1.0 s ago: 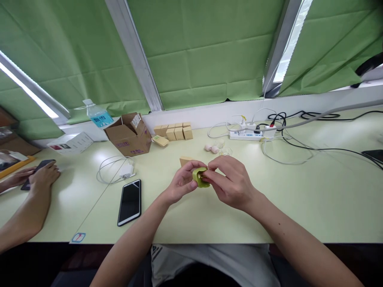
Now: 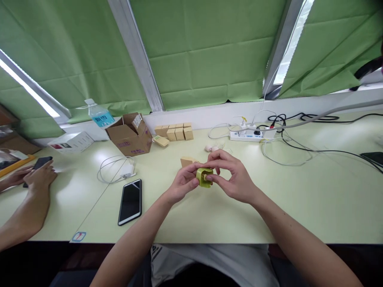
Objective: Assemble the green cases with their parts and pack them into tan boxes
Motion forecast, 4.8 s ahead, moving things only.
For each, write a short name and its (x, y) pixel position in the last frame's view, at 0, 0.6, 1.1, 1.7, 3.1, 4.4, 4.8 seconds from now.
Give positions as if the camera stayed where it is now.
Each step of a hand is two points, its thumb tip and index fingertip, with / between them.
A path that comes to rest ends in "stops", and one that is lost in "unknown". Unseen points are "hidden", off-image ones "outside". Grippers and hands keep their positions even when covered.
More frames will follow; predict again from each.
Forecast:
green plastic case: (205, 177) (207, 178) (206, 174) (198, 165) (197, 163) (203, 166) (204, 166)
pale pink ball: (216, 150) (216, 150) (216, 150) (216, 150) (211, 161) (211, 167) (211, 166)
left hand: (198, 180)/(208, 168) (204, 182)/(211, 170) (205, 178)/(212, 166) (197, 172)/(197, 157) (191, 166)/(199, 155) (207, 172)/(207, 160) (209, 173)/(207, 160)
right hand: (207, 173)/(201, 168) (210, 173)/(203, 171) (206, 171)/(208, 163) (225, 146)/(223, 145) (210, 164)/(210, 156) (208, 168)/(207, 163) (207, 167)/(207, 163)

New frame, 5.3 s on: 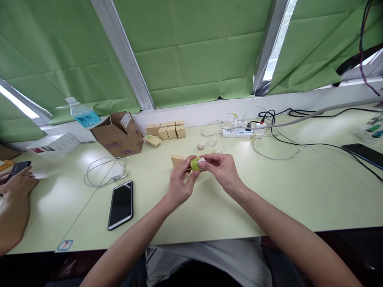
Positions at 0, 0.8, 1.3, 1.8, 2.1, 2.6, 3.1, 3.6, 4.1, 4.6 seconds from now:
pale pink ball: (201, 163) (199, 163) (200, 163) (199, 163) (195, 166) (199, 167) (211, 155) (201, 167) stops
left hand: (199, 172)/(197, 158) (197, 170)/(198, 157) (193, 168)/(195, 156) (193, 166)/(194, 156) (184, 160)/(193, 169) (198, 175)/(197, 156) (185, 163)/(189, 149) (188, 165)/(193, 159) (194, 167)/(194, 161) (196, 173)/(194, 162)
right hand: (196, 164)/(197, 160) (194, 163)/(195, 158) (195, 164)/(196, 158) (198, 161)/(197, 154) (206, 170)/(195, 160) (197, 172)/(196, 163) (207, 159)/(208, 153) (196, 168)/(197, 168) stops

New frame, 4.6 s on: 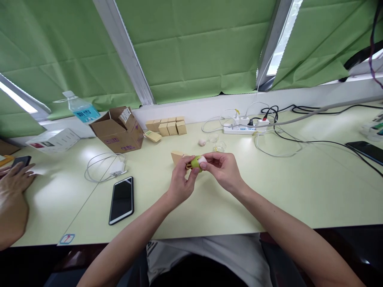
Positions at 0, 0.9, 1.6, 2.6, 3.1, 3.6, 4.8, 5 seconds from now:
green plastic case: (195, 163) (194, 162) (191, 160) (176, 156) (175, 157) (172, 156) (193, 162) (195, 161)
pale pink ball: (202, 162) (200, 160) (198, 159) (184, 154) (177, 153) (178, 154) (199, 163) (200, 163)
clear plastic cover: (219, 147) (219, 147) (219, 147) (219, 147) (221, 145) (225, 145) (197, 164) (198, 163)
left hand: (196, 169)/(195, 158) (194, 168)/(193, 157) (195, 165)/(192, 157) (184, 160)/(178, 148) (172, 152)/(177, 146) (177, 154)/(178, 148) (200, 174)/(195, 148) (203, 175)/(196, 147)
right hand: (195, 164)/(197, 162) (196, 160)/(194, 160) (194, 160)/(192, 159) (229, 137)/(224, 136) (227, 154)/(221, 137) (222, 147)/(221, 137) (197, 169)/(194, 154) (197, 169)/(195, 153)

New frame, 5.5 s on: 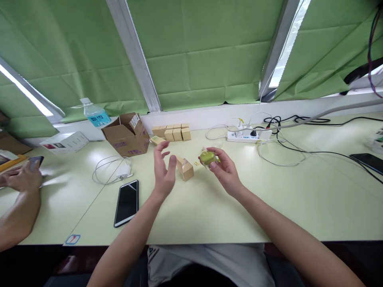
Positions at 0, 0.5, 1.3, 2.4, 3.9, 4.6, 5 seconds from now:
green plastic case: (207, 157) (214, 152) (203, 166) (203, 176) hidden hidden hidden
clear plastic cover: (205, 160) (210, 155) (196, 171) (201, 182) hidden hidden hidden
small tan box: (186, 170) (189, 182) (192, 185) (203, 193) (199, 181) stops
left hand: (179, 158)/(171, 141) (186, 165)/(189, 154) (186, 171)/(186, 168) (195, 175)/(196, 182) (196, 175)/(190, 164) (195, 182)/(197, 182) (195, 185)/(197, 187)
right hand: (210, 162)/(207, 150) (215, 156)/(216, 148) (202, 173)/(201, 157) (203, 186)/(198, 172) (206, 175)/(204, 170) (205, 178)/(202, 180) (206, 181)/(204, 184)

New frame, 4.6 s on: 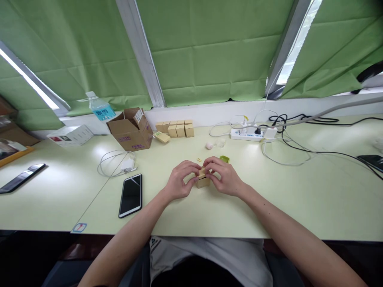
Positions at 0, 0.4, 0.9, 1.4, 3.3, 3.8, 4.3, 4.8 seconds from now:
small tan box: (203, 179) (202, 178) (201, 177) (201, 175) hidden (165, 131) stops
small tan box with white flap: (162, 137) (162, 137) (163, 137) (163, 139) (171, 160) stops
left hand: (198, 177)/(200, 177) (198, 180)/(200, 182) (167, 148)/(164, 135) (167, 151)/(169, 147) unknown
right hand: (209, 174)/(205, 175) (209, 177)/(207, 180) (209, 180)/(205, 169) (207, 179)/(201, 165) (204, 171)/(201, 155) (205, 173)/(201, 157) (224, 153)/(220, 151) (225, 156)/(226, 150)

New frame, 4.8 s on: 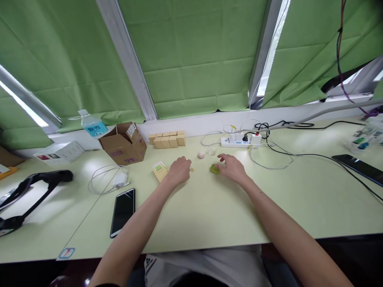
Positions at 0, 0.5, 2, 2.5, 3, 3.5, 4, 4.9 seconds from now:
small tan box with white flap: (160, 171) (160, 171) (190, 164) (192, 165) (188, 164) (187, 165) (186, 165) (188, 162)
left hand: (188, 170)/(190, 166) (179, 161)/(182, 159) (164, 156)/(157, 149) (192, 173)/(188, 158) (188, 171)/(188, 164) (188, 173)/(192, 170) (188, 174)/(193, 169) (197, 183)/(195, 180)
right hand: (216, 164)/(217, 158) (211, 160)/(209, 154) (198, 165)/(198, 155) (203, 166)/(200, 152) (195, 171)/(192, 154) (195, 168)/(195, 158) (194, 171)/(194, 157) (205, 162)/(199, 154)

